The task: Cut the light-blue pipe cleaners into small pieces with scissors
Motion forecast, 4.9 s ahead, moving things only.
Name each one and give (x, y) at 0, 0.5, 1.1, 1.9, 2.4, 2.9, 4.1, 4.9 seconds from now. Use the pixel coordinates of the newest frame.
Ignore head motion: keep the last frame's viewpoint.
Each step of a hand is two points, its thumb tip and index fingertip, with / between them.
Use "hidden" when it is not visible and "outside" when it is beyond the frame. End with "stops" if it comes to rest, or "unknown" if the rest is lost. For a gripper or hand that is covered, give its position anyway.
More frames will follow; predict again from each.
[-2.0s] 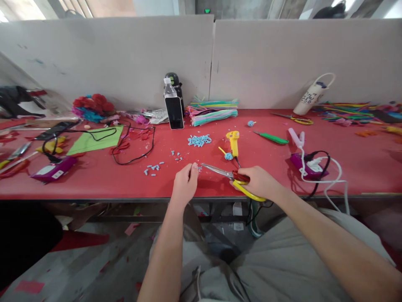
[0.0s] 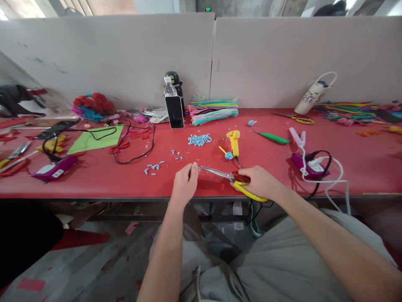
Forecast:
scissors with red and yellow handles: (232, 177) (231, 177) (232, 176) (232, 176) (232, 177) (230, 174) (239, 166) (239, 161)
left hand: (196, 165)/(194, 178) (197, 166)/(195, 178) (196, 166)/(194, 178) (197, 166)/(195, 178) (197, 165)/(195, 177) (192, 165)/(193, 176) (187, 145)/(189, 143) (200, 144)/(199, 146)
right hand: (235, 184)/(243, 185) (235, 184)/(243, 185) (235, 183)/(243, 184) (235, 182)/(241, 184) (235, 184)/(243, 185) (235, 182)/(241, 183) (244, 173)/(251, 174) (243, 167)/(250, 168)

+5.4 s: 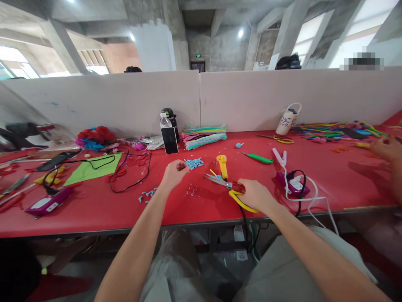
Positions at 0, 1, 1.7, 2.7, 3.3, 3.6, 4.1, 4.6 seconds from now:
scissors with red and yellow handles: (229, 185) (223, 197) stops
small light-blue pipe cleaner piece: (187, 165) (191, 190) stops
left hand: (189, 169)/(187, 168) (189, 190)/(189, 199) stops
right hand: (234, 192)/(240, 192) (226, 204)/(235, 204) (225, 204)/(230, 203) stops

